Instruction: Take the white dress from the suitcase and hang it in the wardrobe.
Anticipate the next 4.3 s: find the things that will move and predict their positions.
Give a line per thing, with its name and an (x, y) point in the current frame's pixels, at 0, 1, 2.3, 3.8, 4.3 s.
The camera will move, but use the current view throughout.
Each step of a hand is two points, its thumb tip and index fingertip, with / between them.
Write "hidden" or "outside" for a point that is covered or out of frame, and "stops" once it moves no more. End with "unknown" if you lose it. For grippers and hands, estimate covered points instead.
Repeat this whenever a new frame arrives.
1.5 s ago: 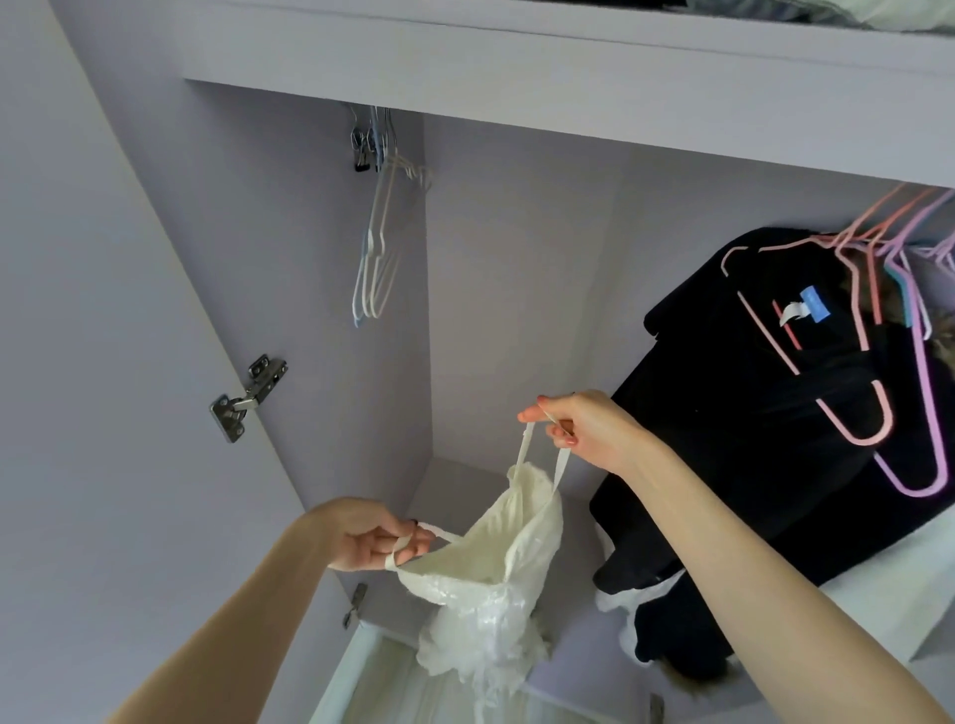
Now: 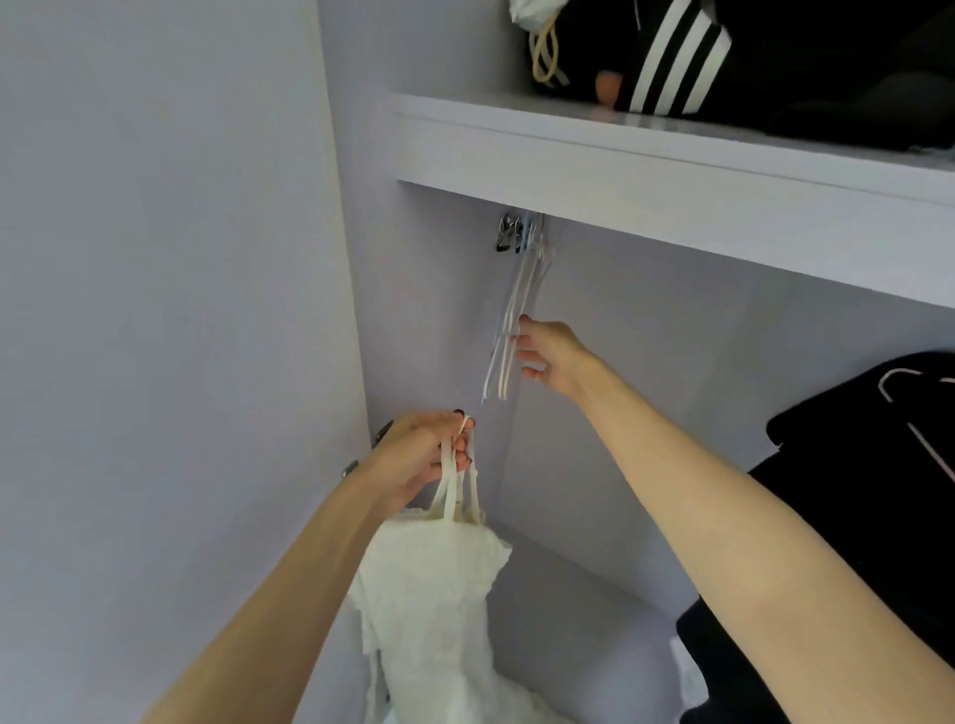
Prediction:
white strappy dress: (430, 620) (433, 634) (457, 696) (463, 710) (504, 686)
white wire hanger: (518, 313) (595, 311) (625, 552) (618, 582) (630, 524)
left hand: (465, 421)/(477, 435) (473, 429)/(484, 447) (483, 499)/(499, 516) (491, 516)/(514, 488) (490, 520)/(504, 527)
right hand: (515, 321)/(506, 334) (594, 309)/(585, 306) (655, 486)/(637, 536) (642, 496)/(640, 539) (740, 483)/(708, 504)

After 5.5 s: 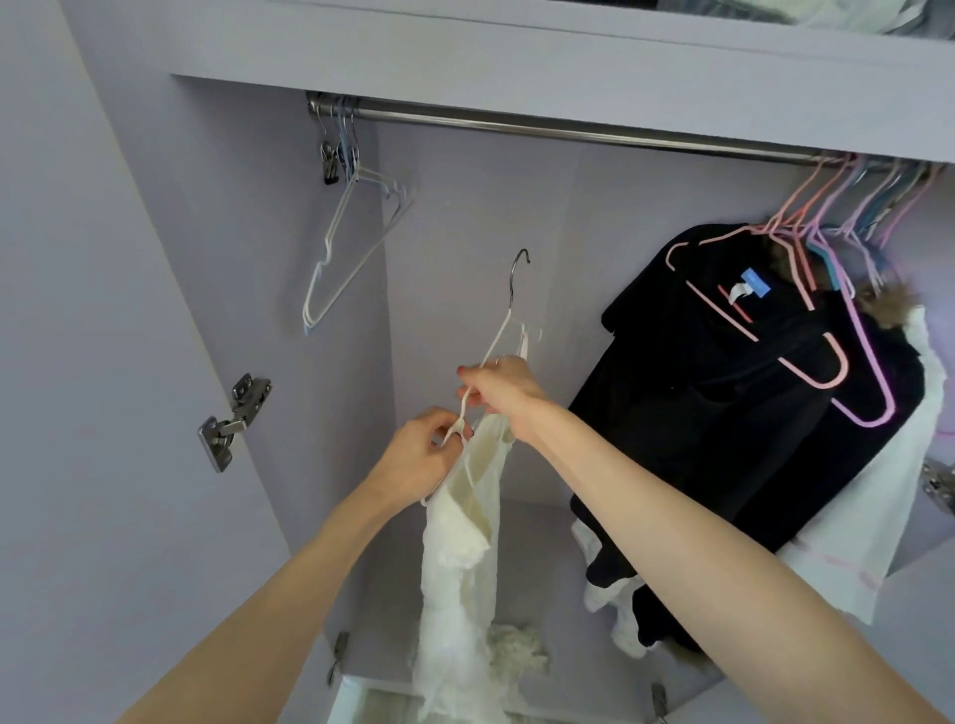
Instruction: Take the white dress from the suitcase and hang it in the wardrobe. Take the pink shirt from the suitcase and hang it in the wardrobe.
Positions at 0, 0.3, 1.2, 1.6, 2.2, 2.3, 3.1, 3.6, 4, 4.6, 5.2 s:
white strappy dress: (460, 582) (472, 561) (600, 480) (599, 472) (596, 494) stops
white wire hanger: (489, 381) (544, 379) (735, 271) (748, 287) (706, 287) stops
left hand: (455, 432)/(473, 437) (505, 401)/(506, 402) (553, 216)/(614, 111) (556, 213)/(621, 107) (584, 271)/(620, 166) (601, 308)/(630, 221) outside unknown
right hand: (463, 371)/(465, 382) (543, 370)/(532, 377) (769, 255)/(755, 261) (770, 264)/(767, 281) (811, 300)/(805, 287) (815, 321)/(811, 302) outside unknown

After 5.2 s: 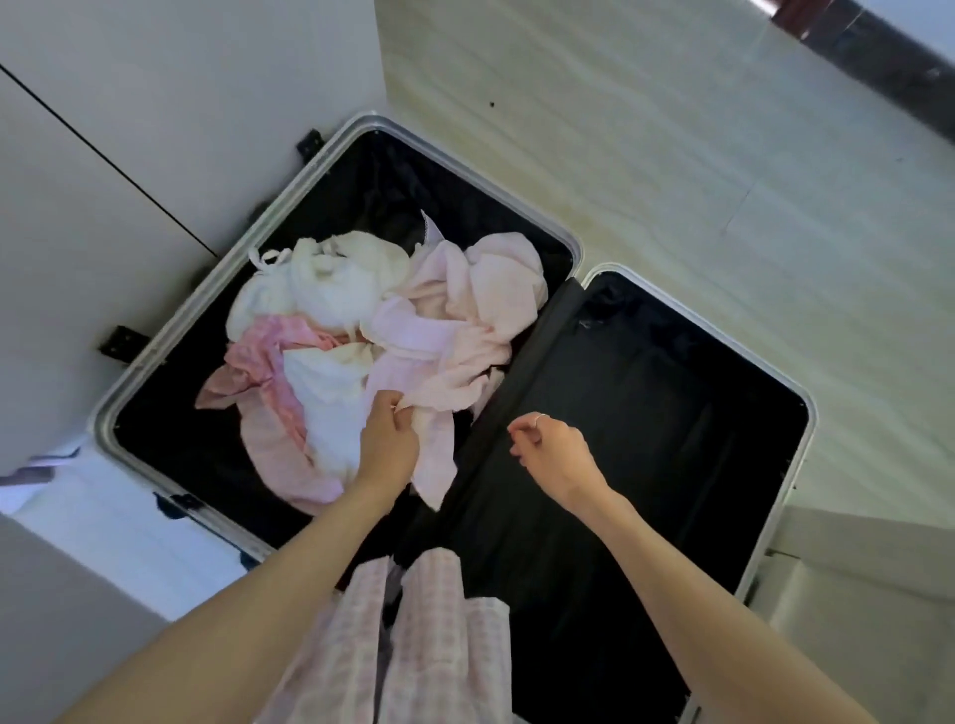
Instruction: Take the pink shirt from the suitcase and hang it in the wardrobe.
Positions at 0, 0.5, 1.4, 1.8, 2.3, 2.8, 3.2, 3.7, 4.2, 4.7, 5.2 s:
pink shirt with bow: (455, 328) (495, 127) hidden hidden hidden hidden hidden hidden hidden hidden hidden
right hand: (517, 431)/(506, 429) (881, 259)/(734, 341) unknown

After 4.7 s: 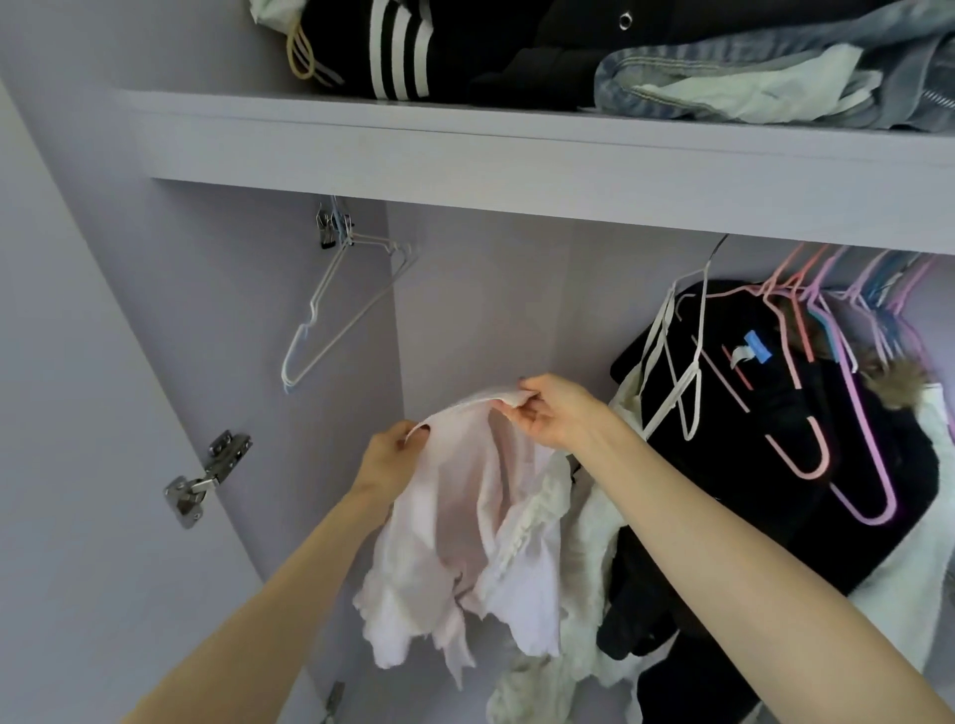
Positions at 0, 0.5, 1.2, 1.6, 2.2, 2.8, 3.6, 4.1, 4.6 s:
pink shirt with bow: (463, 522) (411, 572) (505, 526) (522, 519) (436, 534) (306, 533) (278, 544) (312, 551) (356, 568)
white wire hanger: (343, 303) (343, 303) (343, 303) (343, 303) (343, 303) (343, 303) (371, 300) (437, 324) (510, 479)
left hand: (422, 432)/(429, 445) (440, 397)/(437, 428) (458, 466)/(420, 420) (442, 427)/(448, 416) (323, 455)/(326, 439) (264, 404)/(269, 421) (250, 415)/(267, 412) (289, 418)/(293, 433) (317, 445)/(310, 469)
right hand: (509, 386)/(507, 382) (438, 473)/(437, 451) (463, 391)/(466, 402) (505, 369)/(518, 385) (523, 423)/(519, 419) (369, 390)/(366, 390) (364, 289)/(351, 300) (437, 330)/(432, 325) (495, 384)/(486, 429)

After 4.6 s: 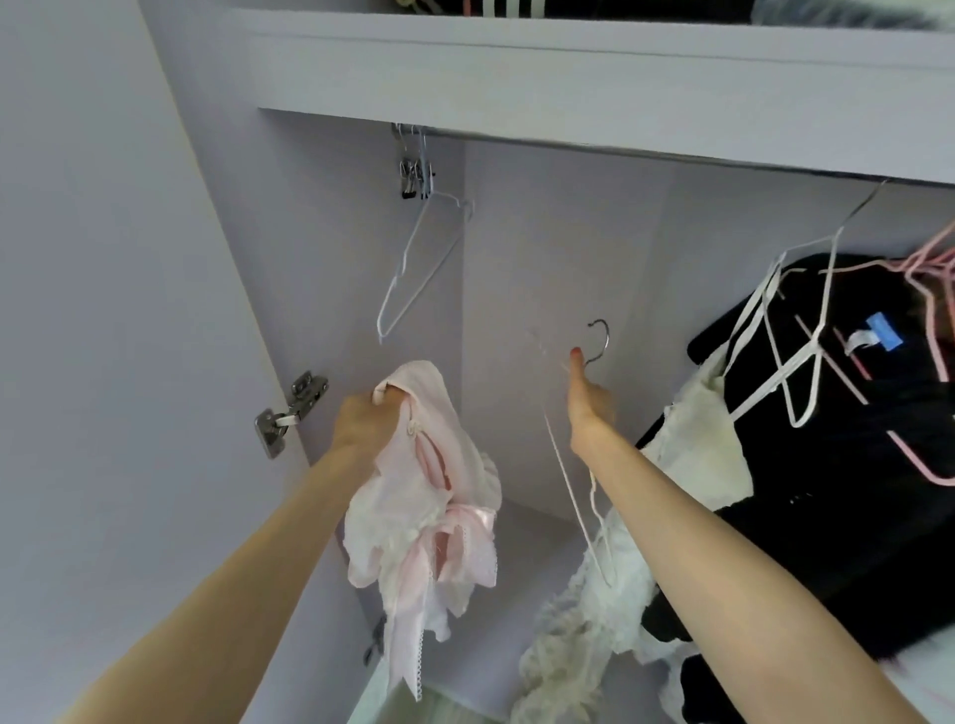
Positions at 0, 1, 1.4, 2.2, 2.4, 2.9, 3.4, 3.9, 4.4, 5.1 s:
pink shirt with bow: (425, 515) (498, 510) (504, 535) (433, 539) (420, 537) (487, 524) (473, 514) (469, 499) (472, 475) (508, 491)
white wire hanger: (579, 448) (548, 386) (581, 404) (617, 482) (625, 495) (556, 472) (546, 477) (546, 468) (477, 386) (508, 387)
left hand: (393, 392)/(387, 414) (479, 419)/(471, 438) (442, 446)/(438, 446) (442, 410)/(434, 424) (419, 403)/(414, 418) (513, 410)/(511, 422) (512, 417)/(510, 392) (508, 412)/(512, 392) (434, 370)/(452, 357) (456, 381)/(470, 390)
right hand: (573, 348)/(559, 395) (564, 412)/(556, 407) (604, 416)/(586, 412) (628, 418)/(618, 440) (633, 434)/(625, 452) (564, 379)/(554, 420) (568, 436)/(549, 431) (528, 434)/(526, 442) (630, 423)/(628, 413) (637, 423)/(639, 433)

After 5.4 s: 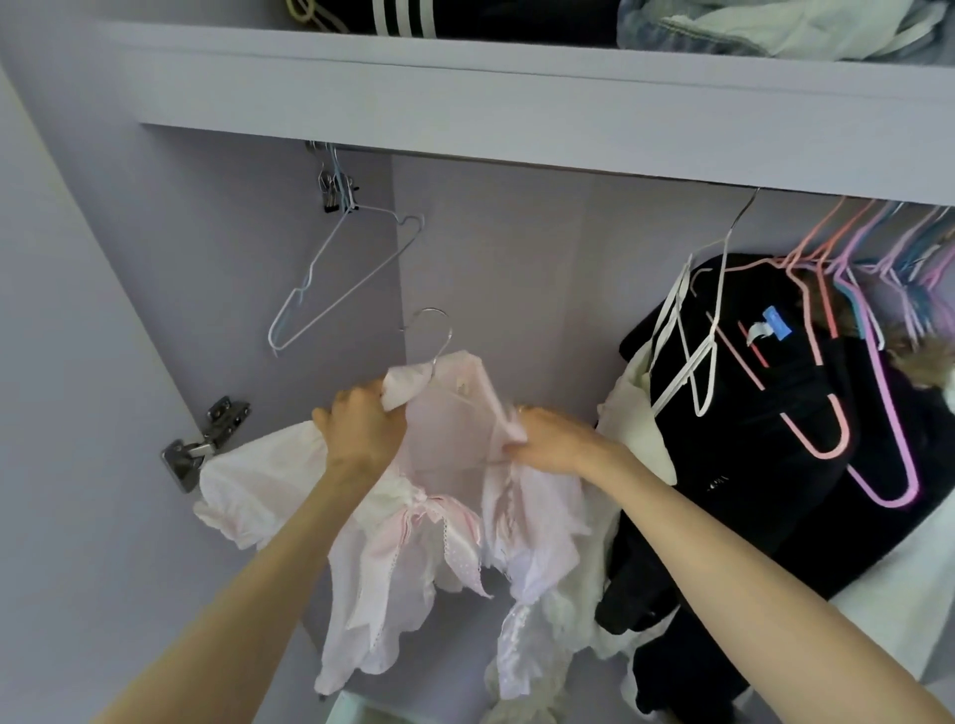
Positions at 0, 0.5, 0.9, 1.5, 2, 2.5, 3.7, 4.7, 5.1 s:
white strappy dress: (589, 575) (589, 575) (589, 575) (589, 575) (589, 575) (589, 575) (589, 575) (589, 575) (572, 587)
pink shirt with bow: (433, 500) (435, 466) (470, 493) (458, 488) (531, 488) (610, 422) (655, 407) hidden hidden
white wire hanger: (425, 403) (437, 401) (461, 389) (455, 394) (544, 359) (649, 273) (708, 280) hidden hidden
left hand: (385, 393)/(386, 400) (384, 360)/(383, 366) (428, 391)/(408, 376) (356, 383)/(365, 390) (394, 332)/(413, 274) (492, 237)/(540, 124) (484, 433)/(506, 385) (440, 696)/(445, 667) (439, 692)/(446, 664)
right hand: (501, 444)/(510, 434) (505, 402)/(526, 416) (527, 386)/(558, 406) (558, 402)/(600, 420) (608, 380)/(612, 410) (663, 329)/(674, 308) (610, 482)/(615, 436) outside/(497, 671) (511, 635)/(511, 619)

